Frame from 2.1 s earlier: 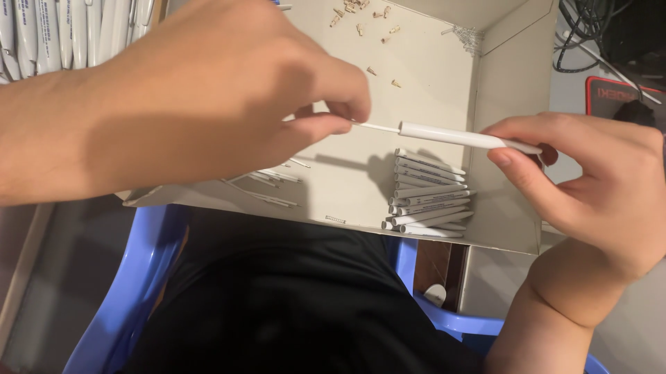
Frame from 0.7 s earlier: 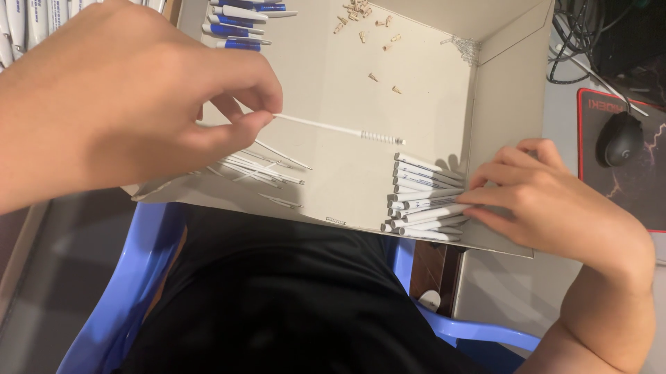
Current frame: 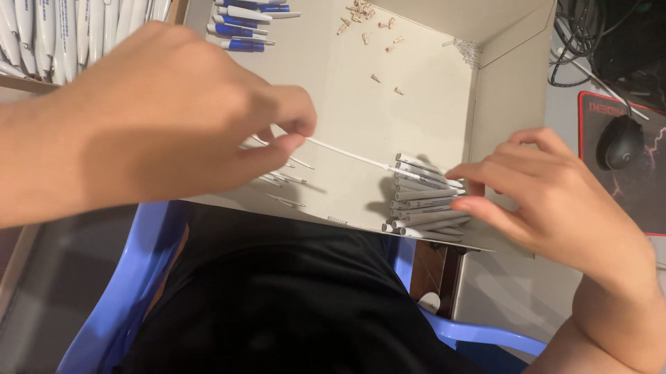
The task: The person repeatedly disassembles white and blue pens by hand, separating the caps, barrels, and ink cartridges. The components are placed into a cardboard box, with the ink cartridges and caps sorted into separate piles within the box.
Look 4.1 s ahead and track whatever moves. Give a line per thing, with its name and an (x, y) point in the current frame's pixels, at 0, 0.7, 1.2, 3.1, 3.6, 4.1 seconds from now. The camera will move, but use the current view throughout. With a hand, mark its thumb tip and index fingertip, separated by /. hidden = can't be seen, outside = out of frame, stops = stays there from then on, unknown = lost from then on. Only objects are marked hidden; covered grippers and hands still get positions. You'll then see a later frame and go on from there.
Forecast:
thin white ink cartridge: (364, 160) (369, 174) (304, 152) (249, 152) stops
small metal spring: (405, 173) (410, 189) hidden (426, 69) (426, 69) hidden
left hand: (281, 127)/(270, 139) (297, 137)/(256, 155) (236, 107)/(198, 127) unknown
right hand: (458, 206)/(456, 177) (424, 196)/(426, 197) (483, 115)/(461, 116) (488, 93)/(484, 90) (503, 97)/(497, 110) (407, 84)/(417, 92)

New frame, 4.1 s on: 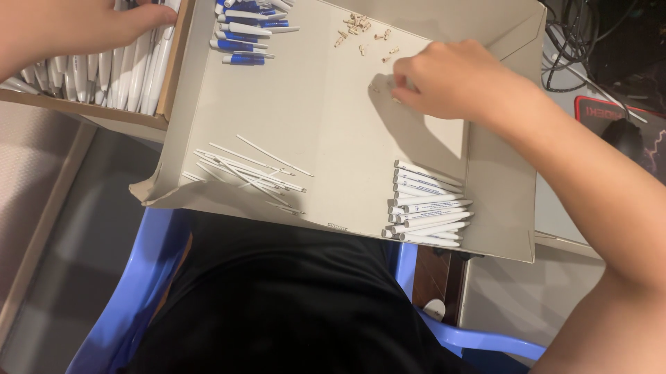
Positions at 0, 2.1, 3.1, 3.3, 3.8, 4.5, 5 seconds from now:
blue and white pen cap: hidden hidden (343, 125) (348, 129) (348, 129) (346, 135) (352, 138)
right hand: (404, 90)/(414, 98) (498, 87)/(460, 80) (434, 158)/(425, 161) (442, 152)/(428, 164) (449, 145)/(434, 169) (444, 150)/(429, 168) (445, 152)/(433, 179)

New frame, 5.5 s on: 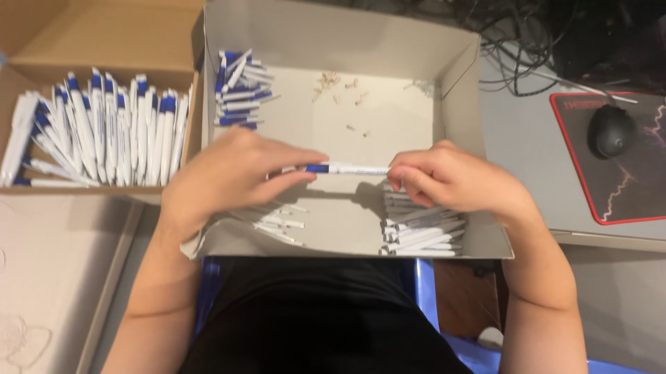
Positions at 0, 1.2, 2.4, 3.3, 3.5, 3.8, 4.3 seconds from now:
left hand: (312, 177)/(327, 166) (307, 165)/(327, 159) stops
right hand: (396, 172)/(399, 194) (403, 163)/(393, 179) (403, 161)/(393, 180) (399, 171)/(391, 177) stops

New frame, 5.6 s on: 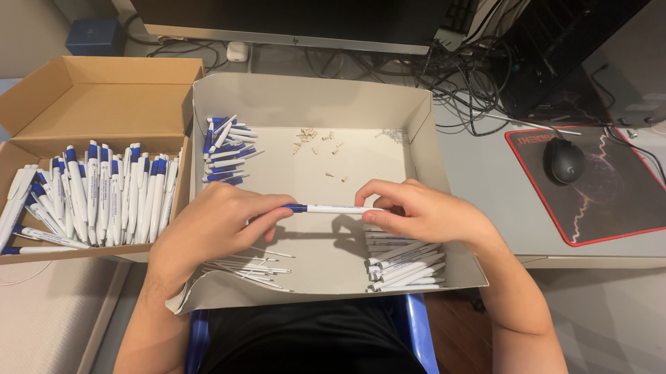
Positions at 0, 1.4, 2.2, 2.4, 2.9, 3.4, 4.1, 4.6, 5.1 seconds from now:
white pen barrel: (341, 210) (343, 208) (343, 205) (344, 204) (355, 183) (372, 167) (365, 178) stops
blue and white pen cap: (297, 208) (298, 204) (294, 200) (293, 196) (279, 181) (282, 143) (305, 114) (245, 115) (231, 120)
left hand: (283, 213)/(303, 204) (283, 205)/(282, 217) (282, 205)/(295, 199) (281, 199)/(292, 196) (267, 186)/(283, 176) (275, 150)/(283, 136) (299, 117)/(310, 105) (235, 116)/(238, 109) (200, 112)/(206, 114)
right hand: (372, 213)/(358, 216) (373, 212)/(359, 215) (372, 209)/(357, 216) (374, 210)/(359, 214) (388, 195)/(368, 202) (401, 183)/(382, 181) (396, 192)/(377, 191) (393, 192)/(378, 192) (387, 193)/(384, 194)

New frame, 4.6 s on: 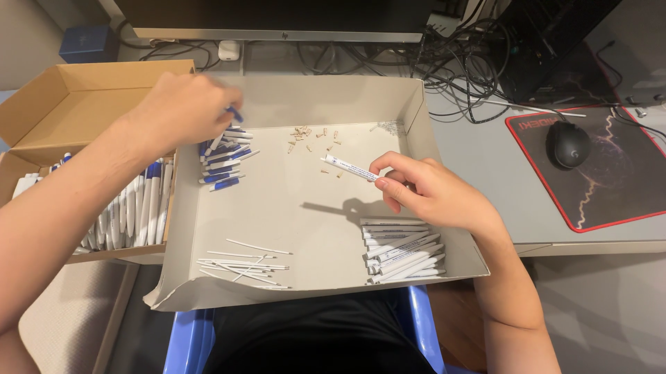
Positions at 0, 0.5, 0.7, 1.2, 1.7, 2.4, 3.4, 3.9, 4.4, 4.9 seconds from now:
white pen barrel: (354, 169) (354, 171) (353, 171) (353, 174) (351, 177) (352, 177) (353, 175) (353, 176) (352, 178) (364, 160)
blue and white pen cap: (234, 112) (223, 118) (223, 121) (224, 124) hidden hidden hidden hidden hidden hidden
thin white ink cartridge: hidden hidden hidden hidden hidden (307, 161) (262, 165) (253, 209) (240, 234) (263, 250)
left hand: (224, 114)/(228, 107) (191, 112)/(197, 114) (190, 114)/(199, 118) (194, 118)/(205, 121) (299, 169)/(297, 162) (279, 155)/(277, 161) (210, 156)/(207, 164) (211, 196)/(205, 211) (185, 209)/(181, 218) (245, 236)/(250, 233)
right hand: (383, 183)/(369, 184) (378, 184)/(375, 186) (378, 185)/(375, 186) (377, 186)/(374, 187) (380, 187)/(367, 189) (380, 187)/(368, 187) (376, 187)/(372, 190) (375, 188)/(373, 190) (377, 188)/(369, 189) (394, 172)/(376, 167)

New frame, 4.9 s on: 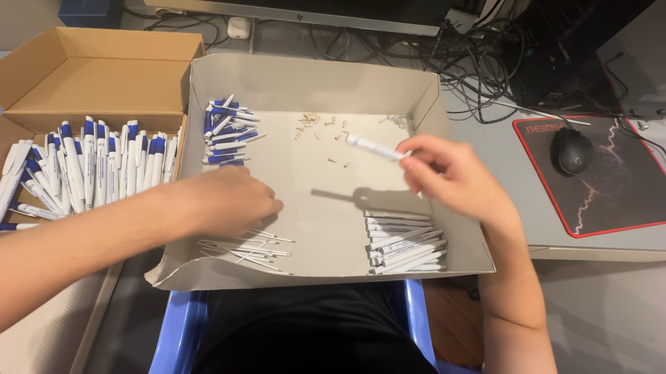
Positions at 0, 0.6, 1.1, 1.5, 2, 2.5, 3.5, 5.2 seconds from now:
white pen barrel: (379, 150) (440, 100) (404, 146) (395, 196) (401, 204) stops
left hand: (251, 219)/(256, 216) (232, 225)/(228, 240) (254, 218)/(233, 224) (246, 217)/(241, 217) (209, 198)/(196, 206) (196, 189)/(184, 197) (131, 140)/(121, 127) (175, 164)/(166, 155)
right hand: (410, 164)/(393, 157) (452, 107)/(448, 104) (425, 141)/(419, 143) (411, 189)/(405, 190) (421, 195)/(436, 204) (416, 192)/(428, 199) (438, 182)/(436, 194) (387, 141)/(387, 130)

